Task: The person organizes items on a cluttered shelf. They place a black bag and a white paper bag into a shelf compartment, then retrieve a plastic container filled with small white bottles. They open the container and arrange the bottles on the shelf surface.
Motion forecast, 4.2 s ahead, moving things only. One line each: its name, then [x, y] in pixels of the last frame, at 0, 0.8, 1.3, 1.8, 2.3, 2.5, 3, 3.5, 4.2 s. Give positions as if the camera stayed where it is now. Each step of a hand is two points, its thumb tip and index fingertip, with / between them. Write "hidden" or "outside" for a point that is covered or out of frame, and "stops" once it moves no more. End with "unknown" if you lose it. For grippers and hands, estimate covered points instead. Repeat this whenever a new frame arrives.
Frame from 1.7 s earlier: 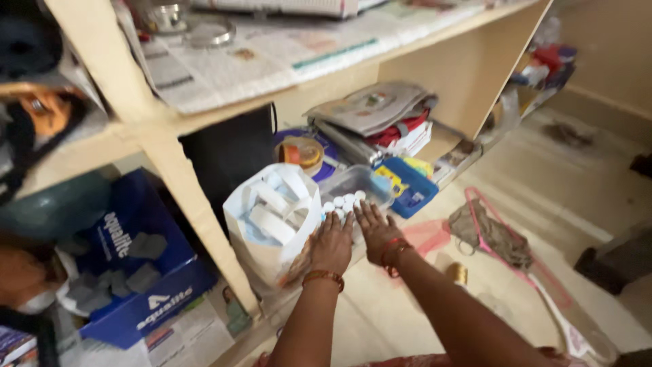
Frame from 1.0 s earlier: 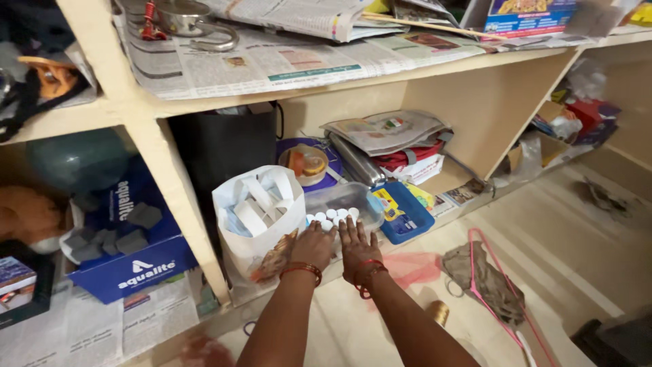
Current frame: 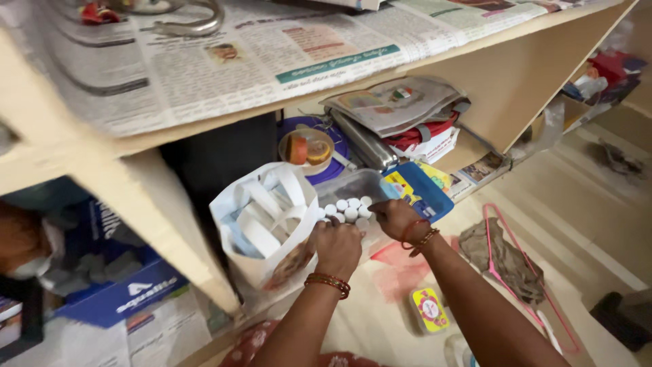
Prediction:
small white-capped paint bottle: hidden hidden [414, 204] [410, 198] [399, 172] stops
small white-capped paint bottle: hidden hidden hidden hidden hidden hidden [391, 193] [417, 210] [397, 186]
left hand: [360, 233]/[352, 232] [362, 217]/[355, 188] [402, 224]/[401, 194] [390, 211]/[388, 185] [359, 214]/[357, 187] [361, 215]/[358, 185] [374, 207]/[363, 183] [391, 216]/[390, 190] [395, 215]/[388, 190]
right hand: [379, 215]/[369, 209] [370, 205]/[369, 196] [413, 209]/[416, 194] [406, 200]/[407, 183] [361, 213]/[361, 212] [361, 209]/[361, 210] [388, 198]/[393, 186] [416, 211]/[423, 202] [408, 198]/[410, 181]

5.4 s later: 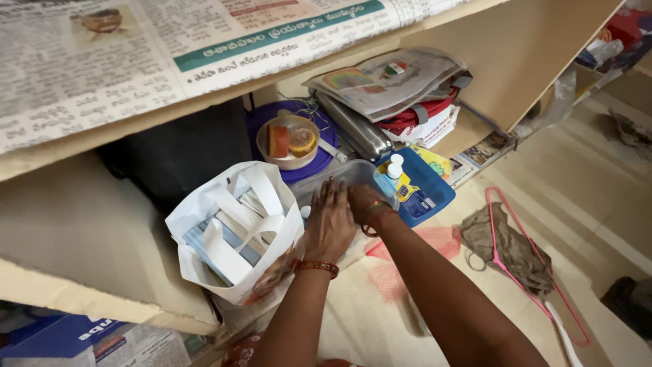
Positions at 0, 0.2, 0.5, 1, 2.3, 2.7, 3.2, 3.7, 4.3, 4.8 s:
small white-capped paint bottle: hidden hidden [408, 181] [425, 193] [415, 186] stops
small white-capped paint bottle: hidden hidden hidden hidden hidden hidden [374, 180] [436, 205] [411, 180] [412, 181]
left hand: [348, 206]/[342, 180] [353, 204]/[344, 180] [358, 206]/[345, 182] [360, 211]/[350, 185] [352, 211]/[344, 172] [352, 212]/[344, 171] [360, 211]/[347, 172] [381, 215]/[384, 188] [386, 226]/[390, 197] [367, 232]/[361, 206]
right hand: [353, 209]/[352, 200] [355, 195]/[357, 181] [394, 184]/[403, 171] [417, 194]/[424, 182] [351, 216]/[349, 202] [351, 211]/[349, 196] [369, 188]/[378, 171] [432, 210]/[443, 197] [416, 189]/[422, 171] [375, 237]/[378, 200]

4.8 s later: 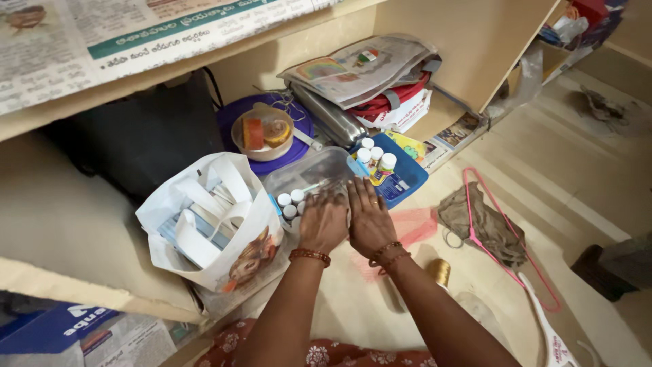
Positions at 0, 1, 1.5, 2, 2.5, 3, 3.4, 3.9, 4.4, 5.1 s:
clear plastic container with blue clips: [314, 187] [314, 187] [314, 187] [314, 187] [314, 187] [314, 187] [314, 187] [322, 192] [329, 203] [358, 271]
small white-capped paint bottle: hidden hidden hidden hidden hidden hidden [330, 174] [394, 181] [385, 174] [385, 174]
left hand: [345, 215]/[338, 190] [342, 241]/[325, 191] [329, 241]/[323, 194] [327, 239]/[321, 193] [328, 239]/[315, 190] [337, 244]/[310, 190] [337, 245]/[314, 189] [326, 222]/[330, 216] [327, 242]/[331, 238] [354, 316]/[360, 306]
right hand: [352, 219]/[352, 183] [352, 239]/[352, 181] [366, 236]/[353, 183] [358, 233]/[351, 180] [353, 216]/[351, 182] [322, 194]/[322, 192] [328, 184]/[330, 167] [392, 189]/[403, 176] [391, 188]/[397, 177] [411, 264]/[414, 253]

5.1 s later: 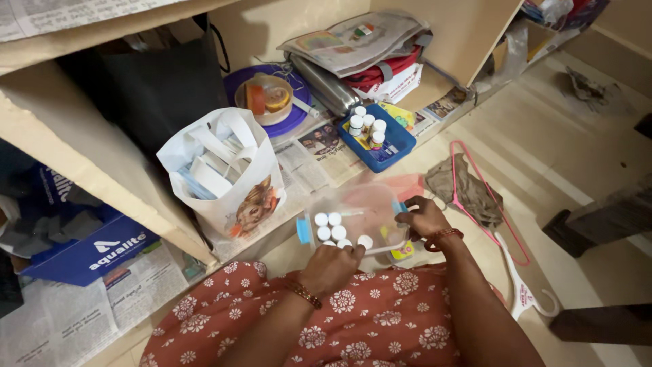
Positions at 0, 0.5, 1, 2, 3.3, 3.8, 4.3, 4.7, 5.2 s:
small white-capped paint bottle: hidden hidden hidden [360, 174] [366, 132] stops
small white-capped paint bottle: [365, 243] [365, 243] [375, 215] [393, 169] [393, 137] stops
left hand: [349, 258]/[354, 250] [349, 265]/[352, 252] [341, 249]/[343, 234] [357, 175]/[356, 165] [361, 161]/[360, 132] [336, 208]/[338, 193] [330, 229]/[328, 225] [330, 228]/[331, 218] [324, 205]/[328, 180]
right hand: [399, 217]/[403, 209] [387, 224]/[390, 209] [359, 238]/[357, 226] [384, 179]/[391, 168] [393, 165]/[402, 137] [358, 212]/[353, 204] [339, 242]/[335, 234] [347, 244]/[347, 233] [346, 192]/[357, 181]

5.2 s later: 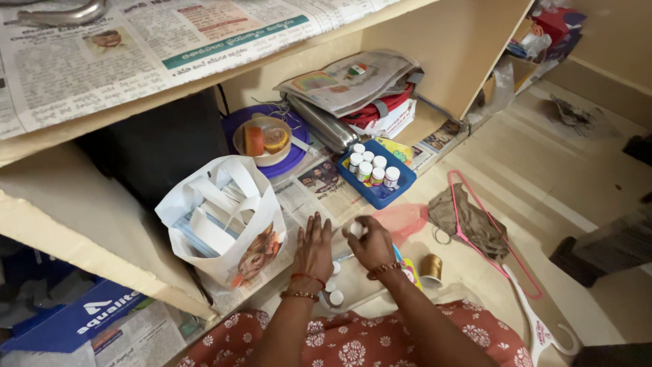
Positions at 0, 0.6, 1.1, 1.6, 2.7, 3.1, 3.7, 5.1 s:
small white-capped paint bottle: [354, 230] [305, 204] stops
small white-capped paint bottle: hidden hidden hidden [344, 242] [321, 199] stops
small white-capped paint bottle: hidden hidden hidden hidden hidden hidden [341, 238] [297, 207]
left hand: [324, 248]/[327, 221] [321, 248]/[321, 222] [322, 264]/[325, 234] [321, 257]/[323, 222] [321, 259]/[320, 226] [321, 267]/[318, 232] [320, 257]/[315, 225] [318, 265]/[316, 232]
right hand: [346, 235]/[357, 222] [346, 231]/[345, 221] [344, 278]/[332, 266] [339, 246]/[345, 234] [334, 265]/[330, 258] [327, 284]/[324, 270] [336, 239]/[344, 228] [347, 288]/[336, 284]

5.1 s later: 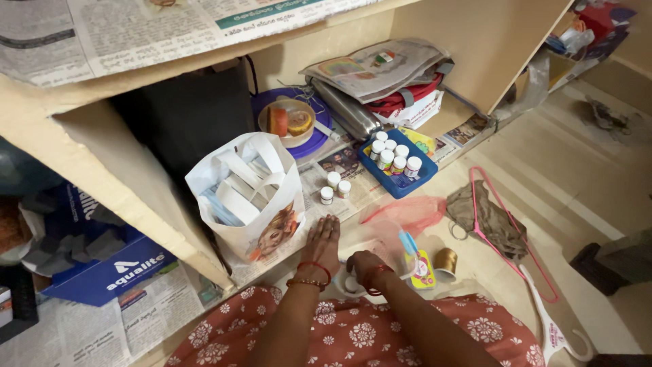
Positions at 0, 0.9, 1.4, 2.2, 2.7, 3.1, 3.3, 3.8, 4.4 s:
small white-capped paint bottle: hidden [329, 186] [321, 175] stops
small white-capped paint bottle: [351, 284] [351, 284] [351, 284] [361, 223] [344, 199] [331, 191] stops
thin white and blue stick: [355, 259] [355, 259] [355, 259] [355, 259] [355, 259] [355, 259] [355, 259] [355, 266] [370, 214]
left hand: [335, 250]/[335, 218] [328, 241]/[335, 211] [329, 242]/[334, 213] [329, 241]/[334, 211] [329, 238]/[335, 207] [329, 234]/[331, 204] [331, 234]/[333, 206] [342, 245]/[336, 215] [342, 247]/[337, 213]
right hand: [360, 275]/[350, 271] [345, 211]/[343, 193] [355, 256]/[357, 252] [359, 230]/[365, 219] [352, 208]/[352, 194] [342, 210]/[335, 185] [352, 221]/[351, 221] [366, 271]/[367, 267] [375, 216]/[377, 215]

